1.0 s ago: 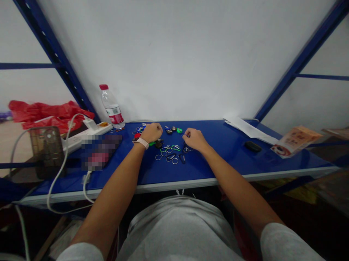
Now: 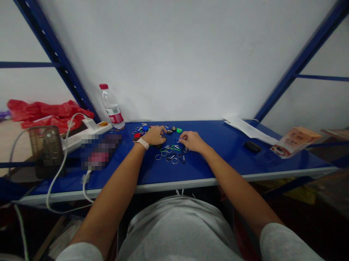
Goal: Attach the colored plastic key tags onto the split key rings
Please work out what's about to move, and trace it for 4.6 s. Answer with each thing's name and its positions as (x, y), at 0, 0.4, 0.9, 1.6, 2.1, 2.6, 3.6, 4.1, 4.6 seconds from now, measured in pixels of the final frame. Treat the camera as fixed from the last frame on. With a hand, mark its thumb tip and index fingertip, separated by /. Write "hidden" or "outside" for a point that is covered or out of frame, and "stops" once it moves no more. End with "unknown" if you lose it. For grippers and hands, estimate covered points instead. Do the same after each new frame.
black key tag with shiny metal back: (163, 135) (163, 135) (164, 132) (165, 132) (168, 132) stops
metal split key ring: (175, 160) (175, 160) (175, 160) (177, 144) (179, 137) (179, 136) (177, 134) stops
left hand: (164, 139)/(166, 133) (164, 138)/(167, 135) (164, 133)/(168, 132) (167, 135)/(169, 131) (170, 132)/(174, 133) (173, 133)/(176, 135) (180, 137)/(176, 141) stops
right hand: (180, 140)/(180, 140) (177, 145)/(176, 144) (175, 161)/(175, 158) (176, 143)/(177, 144) (180, 139)/(179, 137) (179, 137)/(179, 136) (177, 135)/(176, 134) stops

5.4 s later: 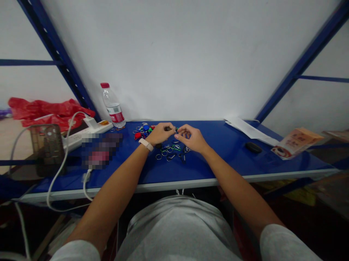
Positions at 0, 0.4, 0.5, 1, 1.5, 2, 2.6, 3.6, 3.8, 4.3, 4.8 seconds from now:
black key tag with shiny metal back: (168, 129) (168, 130) (168, 130) (167, 128) (168, 129) (169, 129) (169, 130) (175, 136) (174, 136) (177, 136) (184, 134)
right hand: (176, 137)/(177, 133) (177, 136)/(177, 136) (178, 135)/(177, 136) (182, 130)/(181, 133) (181, 132)/(181, 136) (181, 132)/(181, 136) (180, 132)/(181, 136) (180, 130)/(178, 133) (180, 130)/(179, 132) (178, 134)/(177, 136) (177, 132)/(177, 137)

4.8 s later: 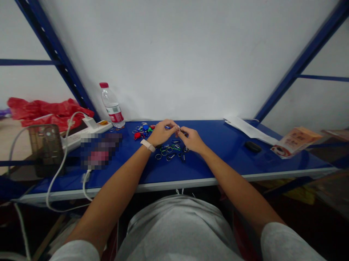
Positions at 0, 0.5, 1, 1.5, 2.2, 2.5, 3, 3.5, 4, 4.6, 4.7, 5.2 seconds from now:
black key tag with shiny metal back: (184, 133) (183, 134) (184, 134) (184, 135) (184, 135) (184, 134) (188, 133) (190, 131) (190, 131) (199, 124) (194, 126) (180, 132)
metal split key ring: (178, 129) (177, 130) hidden hidden hidden hidden hidden hidden hidden (200, 117) (195, 120) hidden
left hand: (178, 127)/(178, 130) (174, 129)/(174, 132) (176, 130)/(174, 132) (176, 131)/(174, 134) (177, 135)/(175, 138) (175, 132)/(173, 135) (174, 130)/(171, 134) (176, 128)/(171, 134) (174, 128)/(171, 134) (173, 128)/(170, 135) (173, 129)/(170, 135) (182, 140)/(181, 129)
right hand: (177, 132)/(176, 136) (179, 133)/(178, 137) (180, 132)/(179, 136) (179, 133)/(179, 137) (178, 135)/(179, 137) (178, 133)/(179, 136) (182, 130)/(182, 136) (185, 129)/(184, 134) (184, 130)/(184, 135) (191, 121)/(190, 127) (188, 122)/(189, 128) (182, 127)/(180, 131)

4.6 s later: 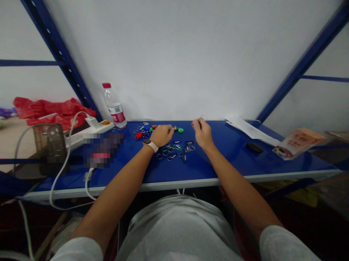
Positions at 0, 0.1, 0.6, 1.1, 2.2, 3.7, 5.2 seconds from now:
black key tag with shiny metal back: (200, 125) (195, 126) (181, 133) (178, 134) hidden (173, 150) (173, 150)
metal key ring with clip: hidden hidden hidden hidden (184, 152) (181, 128) (182, 131)
left hand: (174, 129)/(171, 135) (174, 129)/(171, 135) (183, 140)/(182, 129) (182, 137)/(183, 137) (178, 138)/(179, 140) (181, 130)/(180, 128) (181, 131)/(183, 132)
right hand: (192, 121)/(191, 127) (189, 122)/(190, 128) (183, 127)/(181, 132) (184, 127)/(180, 131) (183, 153)/(183, 153) (184, 125)/(184, 129) (180, 131)/(181, 134)

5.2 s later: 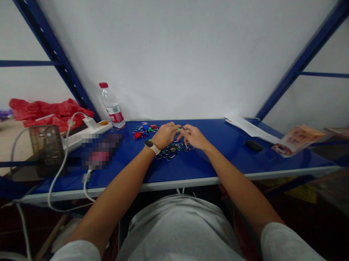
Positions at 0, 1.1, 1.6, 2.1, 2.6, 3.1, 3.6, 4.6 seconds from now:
black key tag with shiny metal back: (173, 149) (173, 149) (173, 149) (173, 149) (173, 147) (176, 142) (176, 140) (177, 137)
left hand: (180, 130)/(182, 131) (169, 137)/(170, 136) (168, 136)/(170, 137) (176, 140)/(172, 140) (176, 152)/(175, 146) (179, 144)/(177, 141) (181, 147)/(177, 143) (182, 143)/(181, 137)
right hand: (179, 130)/(181, 133) (173, 142)/(171, 141) (172, 143)/(170, 142) (177, 138)/(178, 138) (180, 135)/(181, 135) (180, 136)/(180, 135) (179, 141)/(179, 141) (181, 132)/(181, 134)

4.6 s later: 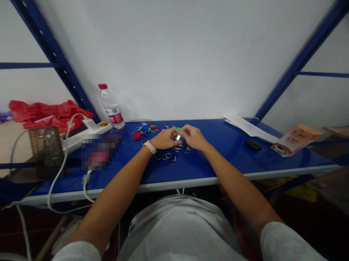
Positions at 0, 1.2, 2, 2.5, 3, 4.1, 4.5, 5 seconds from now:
black key tag with shiny metal back: (176, 137) (166, 127) (169, 129) stops
left hand: (181, 144)/(180, 137) (168, 121)/(168, 122) (170, 123)/(170, 124) (171, 124)/(171, 126) stops
right hand: (180, 133)/(181, 134) (178, 138)/(173, 137) (181, 134)/(181, 136) (183, 130)/(184, 133) (182, 133)/(183, 133) (183, 132)/(184, 131) (183, 132)/(185, 131) (184, 130)/(186, 129)

